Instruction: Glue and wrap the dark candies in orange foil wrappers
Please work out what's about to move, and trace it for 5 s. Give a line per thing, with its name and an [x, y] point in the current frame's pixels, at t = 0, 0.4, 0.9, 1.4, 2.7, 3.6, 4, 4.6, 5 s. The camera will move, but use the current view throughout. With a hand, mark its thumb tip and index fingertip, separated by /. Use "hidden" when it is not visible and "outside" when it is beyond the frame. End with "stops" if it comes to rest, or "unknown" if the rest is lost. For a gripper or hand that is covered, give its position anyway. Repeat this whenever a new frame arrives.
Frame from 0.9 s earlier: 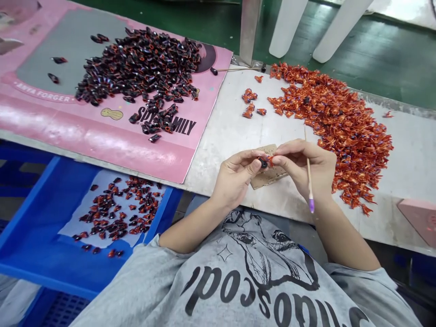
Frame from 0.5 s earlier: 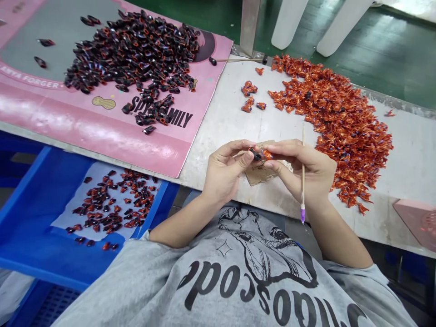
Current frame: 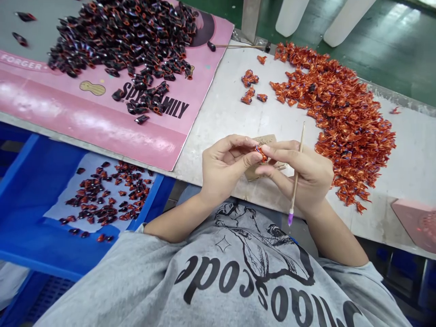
wooden glue stick with purple end: [296, 177] [302, 182] [309, 181] [319, 178] [317, 197] [327, 156] [329, 155] [312, 161] [294, 163]
dark glossy candy: [259, 151] [265, 164] [267, 161] [278, 171] [280, 181] [246, 106] [237, 83] stops
orange foil wrapper: [264, 155] [272, 166] [274, 164] [273, 165] [289, 180] [252, 104] [241, 82] stops
left hand: [265, 155]/[255, 146] [270, 171]/[264, 162] [270, 157]/[265, 157] [283, 162]/[271, 162] [291, 182]/[274, 189] [239, 77]/[235, 88] [177, 52]/[168, 73] [187, 74]/[202, 81] [187, 71]/[200, 78]
right hand: [255, 166]/[256, 155] [263, 168]/[264, 170] [255, 174]/[265, 161] [265, 168]/[278, 167] [282, 188]/[289, 198] [323, 116]/[291, 136] [320, 117]/[311, 109] [282, 146]/[275, 155] [272, 151]/[267, 160]

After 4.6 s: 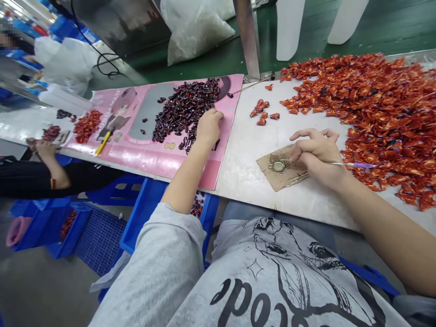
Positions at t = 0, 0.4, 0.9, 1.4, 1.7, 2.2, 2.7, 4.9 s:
wooden glue stick with purple end: [334, 163] [315, 168] [312, 165] [327, 165] [329, 168] [324, 171] [324, 171] hidden
dark glossy candy: hidden hidden [237, 129] [258, 164] [265, 168] [266, 169] [266, 171] [271, 173]
left hand: [216, 122]/[226, 122] [216, 120]/[225, 121] [237, 129]/[235, 123] [257, 165]/[257, 158] [267, 168]/[264, 163] [267, 168]/[266, 164] [268, 170]/[267, 165] [272, 173]/[271, 165]
right hand: [298, 155]/[293, 165] [291, 161]/[287, 170] [286, 160]/[284, 171] [290, 157]/[286, 169] [289, 158]/[288, 170] [286, 157]/[275, 172] [288, 163]/[286, 173] unknown

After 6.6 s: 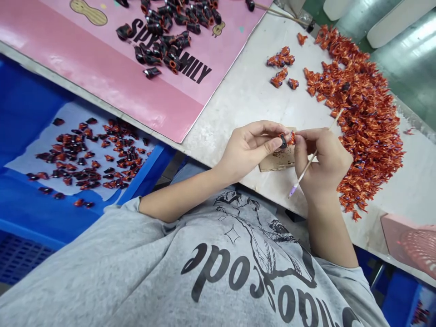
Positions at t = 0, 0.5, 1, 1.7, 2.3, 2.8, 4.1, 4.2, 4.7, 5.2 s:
wooden glue stick with purple end: [315, 153] [329, 162] [345, 169] [336, 170] [331, 168] [334, 172] [357, 168] [351, 162] [385, 158] [327, 154]
dark glossy candy: [283, 142] [291, 137] [311, 143] [311, 154] [307, 146] [306, 153] [276, 79] [274, 76] [269, 71] [269, 71]
orange foil wrapper: [291, 139] [305, 135] [319, 143] [315, 155] [312, 148] [310, 155] [280, 81] [279, 78] [276, 74] [276, 74]
left hand: [289, 144]/[286, 135] [299, 134]/[291, 127] [311, 146]/[305, 136] [316, 156]/[304, 145] [315, 148]/[300, 138] [323, 158]/[302, 150] [291, 82]/[274, 95] [269, 78]/[262, 79] [220, 47]/[210, 48] [179, 75]/[194, 67]
right hand: [298, 138]/[293, 144] [300, 142]/[304, 130] [306, 150]/[312, 140] [300, 154]/[305, 151] [297, 152]/[299, 144] [300, 153]/[300, 154] [335, 143]/[304, 135] [331, 135]/[307, 133] [403, 117]/[342, 124] [308, 130]/[298, 156]

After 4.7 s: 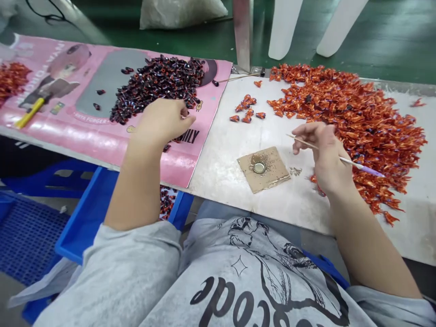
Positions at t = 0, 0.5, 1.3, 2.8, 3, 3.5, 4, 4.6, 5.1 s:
wooden glue stick with purple end: [334, 155] [295, 163] [293, 170] [302, 175] [303, 175] [300, 175] [335, 167] hidden hidden
dark glossy candy: hidden hidden [233, 161] [251, 172] [252, 172] [252, 173] [253, 173] [261, 176] [252, 165]
left hand: [196, 120]/[192, 122] [178, 143]/[187, 135] [233, 160]/[234, 153] [250, 171]/[250, 165] [251, 171]/[251, 165] [251, 174]/[251, 166] [251, 174]/[253, 166] [251, 173]/[258, 169] [251, 158]/[254, 162]
right hand: [318, 124]/[292, 138] [268, 151]/[275, 171] [261, 153]/[265, 167] [275, 154]/[264, 179] [276, 151]/[264, 177] [276, 151]/[263, 175] [334, 132]/[297, 140] unknown

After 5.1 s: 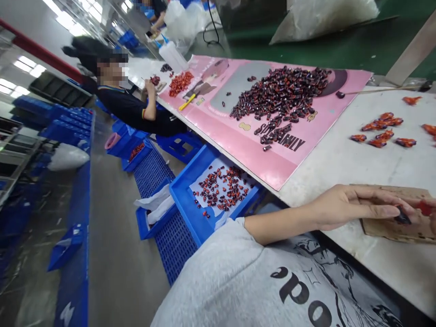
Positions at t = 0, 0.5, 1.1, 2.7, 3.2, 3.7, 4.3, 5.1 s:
wooden glue stick with purple end: hidden outside outside [403, 286] [384, 234] outside outside outside
dark glossy candy: [403, 218] [395, 221] [406, 224] [337, 215] [328, 214] [352, 224] [403, 251] outside
orange foil wrapper: hidden [402, 213] [423, 228] [333, 212] [327, 212] [347, 219] [396, 241] [431, 273]
left hand: [406, 210]/[406, 215] [397, 219]/[399, 211] [435, 233]/[423, 218] unknown

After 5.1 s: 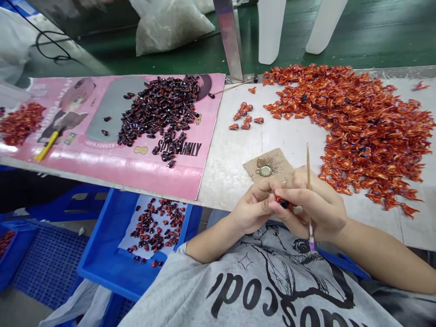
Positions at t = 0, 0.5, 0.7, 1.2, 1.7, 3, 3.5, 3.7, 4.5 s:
wooden glue stick with purple end: [309, 197] [303, 192] [303, 211] [297, 203] [304, 190] [317, 165] [298, 173] stops
dark glossy candy: [284, 203] [278, 195] [273, 192] [277, 205] [275, 196] [233, 103] stops
orange foil wrapper: [280, 199] [274, 192] [280, 193] [286, 207] [270, 192] [237, 103] stops
dark glossy candy: hidden hidden hidden hidden hidden hidden [193, 157] [216, 167] [245, 179]
left hand: [280, 200]/[272, 200] [269, 194]/[270, 191] [272, 201]/[272, 194] [274, 215]/[272, 217] [256, 188]/[264, 203] [186, 138]/[182, 138] [202, 150]/[204, 149] [221, 160]/[218, 156] [245, 180]/[247, 171]
right hand: [269, 201]/[273, 201] [266, 215]/[270, 191] [270, 207]/[267, 198] [272, 216]/[275, 211] [263, 217]/[278, 199] [299, 153]/[292, 150] [278, 166]/[276, 176] stops

